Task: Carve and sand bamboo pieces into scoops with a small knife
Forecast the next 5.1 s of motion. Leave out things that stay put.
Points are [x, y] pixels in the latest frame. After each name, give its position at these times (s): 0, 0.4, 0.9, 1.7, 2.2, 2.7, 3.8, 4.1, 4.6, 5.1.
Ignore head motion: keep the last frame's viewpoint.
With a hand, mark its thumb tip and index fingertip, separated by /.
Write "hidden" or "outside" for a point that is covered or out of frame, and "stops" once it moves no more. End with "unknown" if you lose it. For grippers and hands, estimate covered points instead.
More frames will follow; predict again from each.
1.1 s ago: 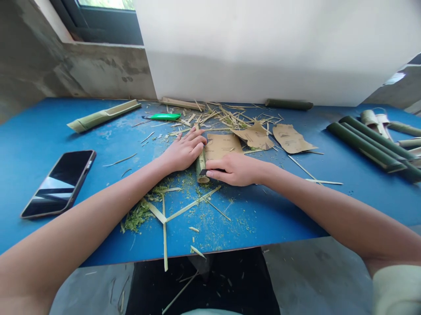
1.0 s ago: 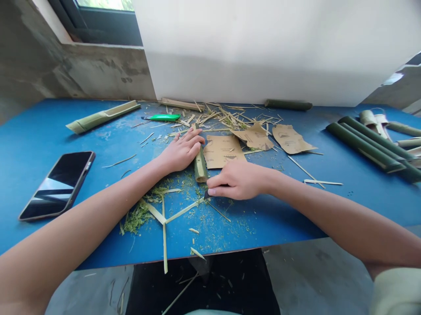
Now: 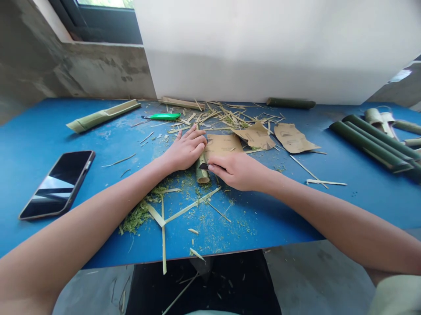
partly scraped green bamboo piece: [201, 160] [201, 159] [199, 157] [194, 173] [206, 188] stops
small black knife: [207, 166] [209, 186] [223, 152] [226, 152] [218, 150] [205, 147] [204, 147] [206, 157] [205, 156] [204, 147]
left hand: [203, 144]/[207, 148] [202, 143]/[207, 148] [202, 149]/[205, 146] [198, 138]/[200, 134] [206, 142]/[203, 146] [201, 144]/[201, 146] [202, 143]/[195, 149] stops
right hand: [209, 167]/[215, 172] [212, 181]/[221, 186] [225, 151]/[227, 155] [223, 155]/[223, 154] [222, 152]/[221, 153] [208, 148]/[208, 151] [207, 151]/[209, 153] [208, 159]/[209, 160] [208, 158]/[209, 159] [206, 149]/[208, 152]

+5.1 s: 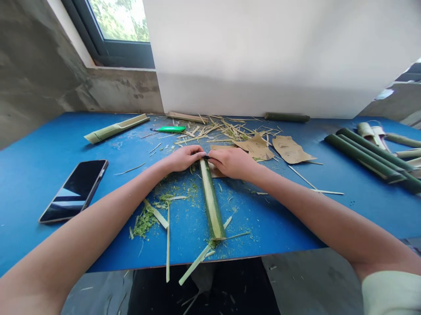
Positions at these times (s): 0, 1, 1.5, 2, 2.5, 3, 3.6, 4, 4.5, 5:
small black knife: [208, 157] [208, 159] [209, 167] [208, 157] [208, 168] [208, 158] [209, 167] [209, 159] [209, 164] [208, 158]
right hand: [210, 159]/[211, 162] [211, 160]/[213, 163] [212, 168]/[212, 169] [211, 160]/[212, 162] [211, 169]/[213, 169] [210, 160]/[212, 162] [212, 169]/[214, 170] [212, 161]/[214, 164] [212, 166]/[214, 168] [210, 161]/[212, 162]

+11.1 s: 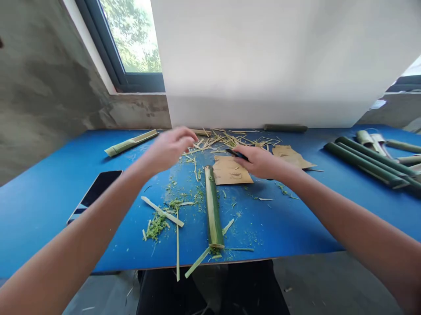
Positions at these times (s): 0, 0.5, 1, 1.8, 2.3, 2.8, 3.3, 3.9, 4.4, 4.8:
partly scraped green bamboo piece: [212, 205] [213, 209] [215, 210] [217, 204] [218, 203] [217, 200] stops
small black knife: [237, 155] [215, 169] [216, 175] [216, 170] [217, 169] [218, 174] stops
left hand: [200, 148]/[200, 151] [215, 163]/[209, 170] [214, 164]/[206, 169] [216, 161]/[211, 167] [218, 161]/[215, 166] stops
right hand: [234, 160]/[229, 156] [218, 172]/[214, 171] [219, 179]/[219, 180] [220, 174]/[219, 175] [220, 173]/[222, 175] [221, 177]/[221, 178] [220, 174]/[221, 174] [222, 178]/[222, 179] stops

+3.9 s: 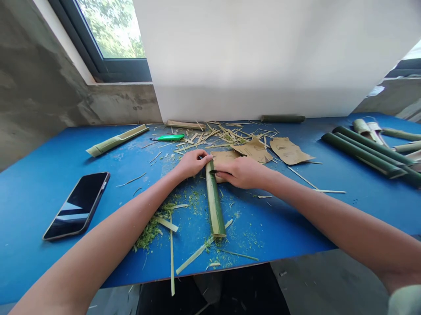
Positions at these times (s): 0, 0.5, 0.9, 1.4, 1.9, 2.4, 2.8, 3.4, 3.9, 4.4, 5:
partly scraped green bamboo piece: [214, 197] [215, 197] [215, 198] [216, 197] [214, 193] [213, 196] [212, 195] [213, 193] [214, 192] [210, 189] [211, 190]
small black knife: [215, 171] [215, 172] [216, 169] [216, 172] [221, 162] [221, 163] [219, 164] [216, 168] [217, 169] [215, 170] [214, 168]
left hand: [212, 156]/[209, 162] [213, 156]/[210, 162] [213, 155]/[210, 162] [214, 156]/[211, 162] [212, 154]/[210, 159] [210, 157]/[209, 160] [209, 155]/[208, 160] [212, 158]/[208, 159] [214, 159]/[213, 157] stops
right hand: [218, 175]/[218, 177] [218, 176]/[218, 177] [219, 173]/[220, 174] [219, 176]/[220, 177] [221, 166]/[220, 162] [222, 166]/[218, 164] [222, 167]/[217, 165] [220, 171]/[214, 167] [221, 172]/[216, 170] [218, 171]/[213, 169] [217, 169]/[215, 170]

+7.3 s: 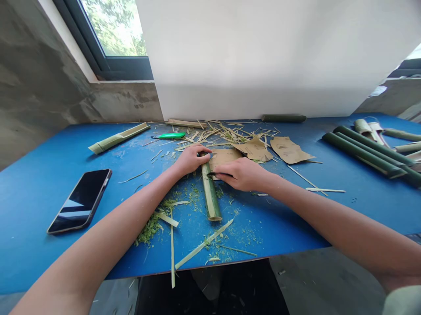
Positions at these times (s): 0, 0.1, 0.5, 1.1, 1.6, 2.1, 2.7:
partly scraped green bamboo piece: [210, 187] [211, 187] [211, 188] [211, 188] [209, 187] [207, 183] [215, 196]
small black knife: [214, 174] [215, 171] [215, 168] [215, 175] [221, 162] [214, 169] [219, 158]
left hand: [209, 156]/[213, 154] [209, 156]/[212, 154] [210, 156]/[213, 154] [209, 155]/[212, 152] [205, 151]/[204, 156] [205, 151]/[206, 151] [211, 155]/[211, 160]
right hand: [217, 175]/[216, 176] [218, 173]/[215, 173] [219, 171]/[216, 172] [217, 177]/[217, 177] [223, 169]/[218, 163] [220, 171]/[214, 165] [222, 160]/[215, 156]

